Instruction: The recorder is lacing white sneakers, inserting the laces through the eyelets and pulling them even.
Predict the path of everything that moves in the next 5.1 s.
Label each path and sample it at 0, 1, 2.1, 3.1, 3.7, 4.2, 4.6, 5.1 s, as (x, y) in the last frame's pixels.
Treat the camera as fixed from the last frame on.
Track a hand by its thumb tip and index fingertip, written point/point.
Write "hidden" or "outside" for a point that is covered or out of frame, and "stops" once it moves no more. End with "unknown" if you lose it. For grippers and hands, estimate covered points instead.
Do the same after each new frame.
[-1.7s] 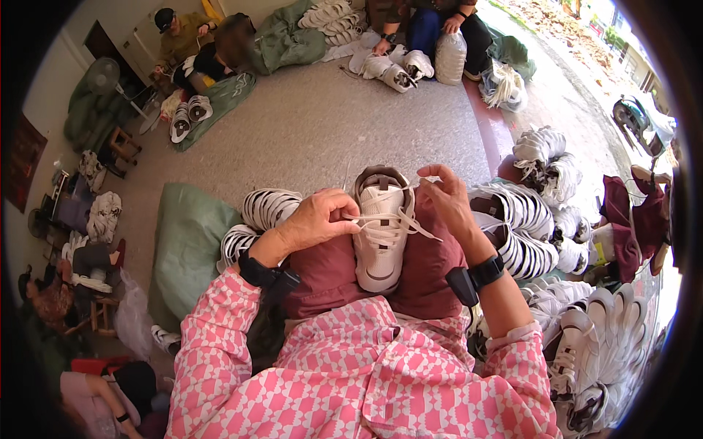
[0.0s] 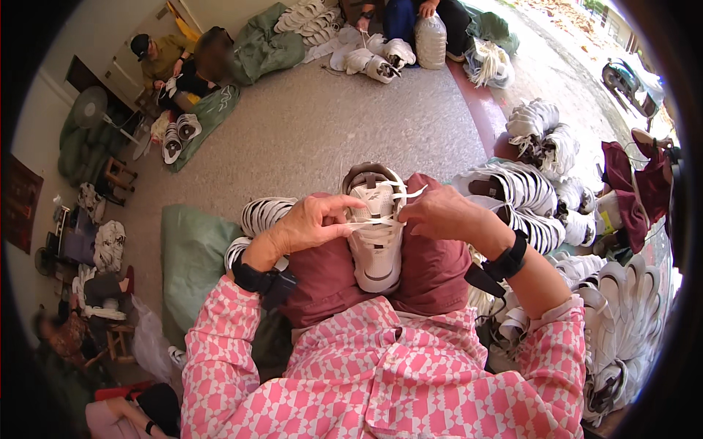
white sneaker upper: (375, 230) (372, 233) (364, 223) (366, 223) (366, 221) (374, 222) (296, 244) (276, 265)
white sneaker upper: hidden hidden hidden hidden hidden hidden (371, 232) (361, 208)
white shoelace: (377, 223) (373, 223) (370, 218) (370, 218) (370, 218) (361, 221) (262, 261) (264, 314)
left hand: (349, 234)/(364, 207) (338, 231)/(347, 205) (343, 181)/(347, 168) (340, 178)/(345, 167) (343, 166)/(340, 152) (354, 170)/(362, 163) (281, 192)/(299, 185) (222, 223)/(260, 201)
right hand: (418, 226)/(408, 221) (410, 222)/(419, 218) (517, 423)/(482, 426) (495, 438)/(469, 432) outside/(440, 431) (432, 294)/(430, 293) (413, 209)/(414, 213) (420, 171)/(411, 169)

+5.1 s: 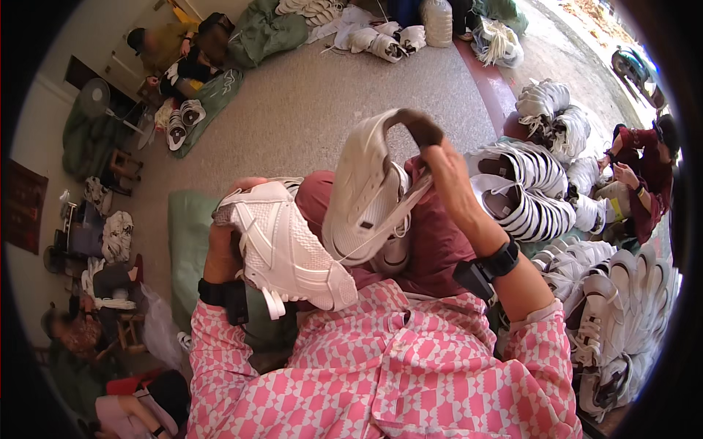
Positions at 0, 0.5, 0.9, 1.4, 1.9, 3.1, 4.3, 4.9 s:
white sneaker upper: (283, 247) (277, 213) (383, 206) hidden hidden hidden hidden hidden
white sneaker upper: (371, 187) (561, 216) (489, 205) (387, 201) (383, 206) (382, 209) (377, 203) (375, 203)
white shoelace: (271, 299) (239, 227) (382, 198) hidden hidden hidden hidden hidden
left hand: (227, 205)/(266, 181) (220, 188)/(236, 171) (381, 153)/(383, 152) (341, 134)/(350, 139) (356, 161)/(361, 135) (357, 154)/(357, 142) (369, 172)/(360, 158) (368, 168)/(358, 156)
right hand: (432, 148)/(423, 147) (547, 149)/(506, 131) (501, 141)/(469, 143) (405, 143)/(410, 146) (394, 150)/(403, 151) (381, 173)/(389, 159) (498, 265)/(495, 265) (473, 264)/(473, 258)

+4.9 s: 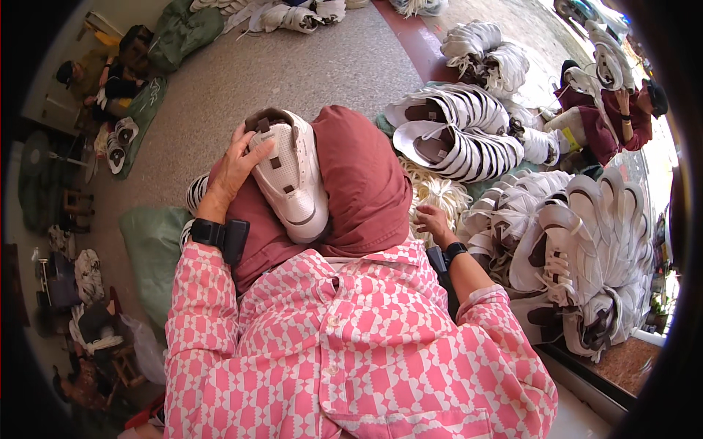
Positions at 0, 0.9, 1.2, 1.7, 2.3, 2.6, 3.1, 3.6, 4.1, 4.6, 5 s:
white shoelace: hidden hidden hidden (446, 214) (450, 168) (502, 159) (309, 197) (300, 193) (230, 218) (262, 209) (289, 217)
left hand: (269, 144)/(265, 134) (271, 143)/(258, 131) (269, 143)/(258, 131) (272, 143)/(257, 129) (275, 144)/(261, 129) (276, 143)/(261, 128) (301, 218)/(322, 173) (258, 262)/(260, 189) (139, 270)/(162, 292) (127, 271)/(127, 264) (135, 286)/(137, 277)
right hand: (419, 213)/(418, 207) (430, 218)/(430, 218) (436, 217)/(433, 218) (442, 213)/(442, 222) (472, 140)/(460, 145) (620, 82)/(606, 56) (314, 182)/(313, 191) (305, 221)/(303, 221) (402, 140)/(403, 146) (458, 134)/(446, 150) (526, 128)/(518, 120)

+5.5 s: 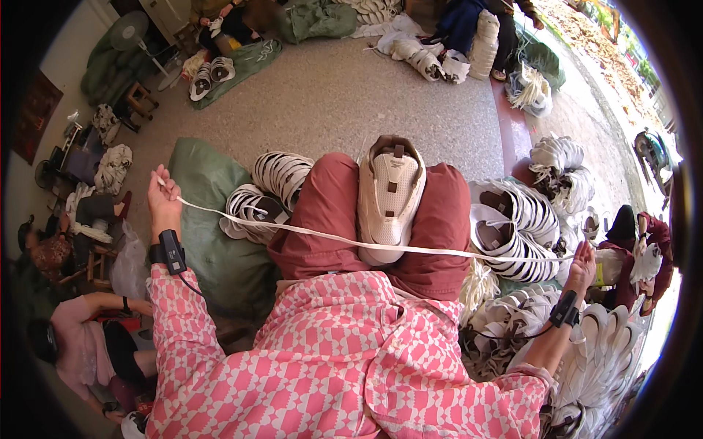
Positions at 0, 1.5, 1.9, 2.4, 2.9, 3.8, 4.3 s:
white shoelace: (371, 246) (395, 237) (432, 251) (412, 244) (393, 257) (384, 261) (384, 261)
left hand: (151, 171)/(160, 165) (387, 183)/(380, 135) (385, 184)/(376, 137) (379, 178)/(373, 138) (342, 177)/(351, 173) (384, 215)/(387, 208) (384, 214)/(385, 208)
right hand: (591, 251)/(589, 245) (502, 299)/(492, 300) (534, 420)/(507, 416) (428, 301)/(400, 294) (462, 211)/(459, 201) (407, 217)/(407, 212) (409, 224)/(405, 217)

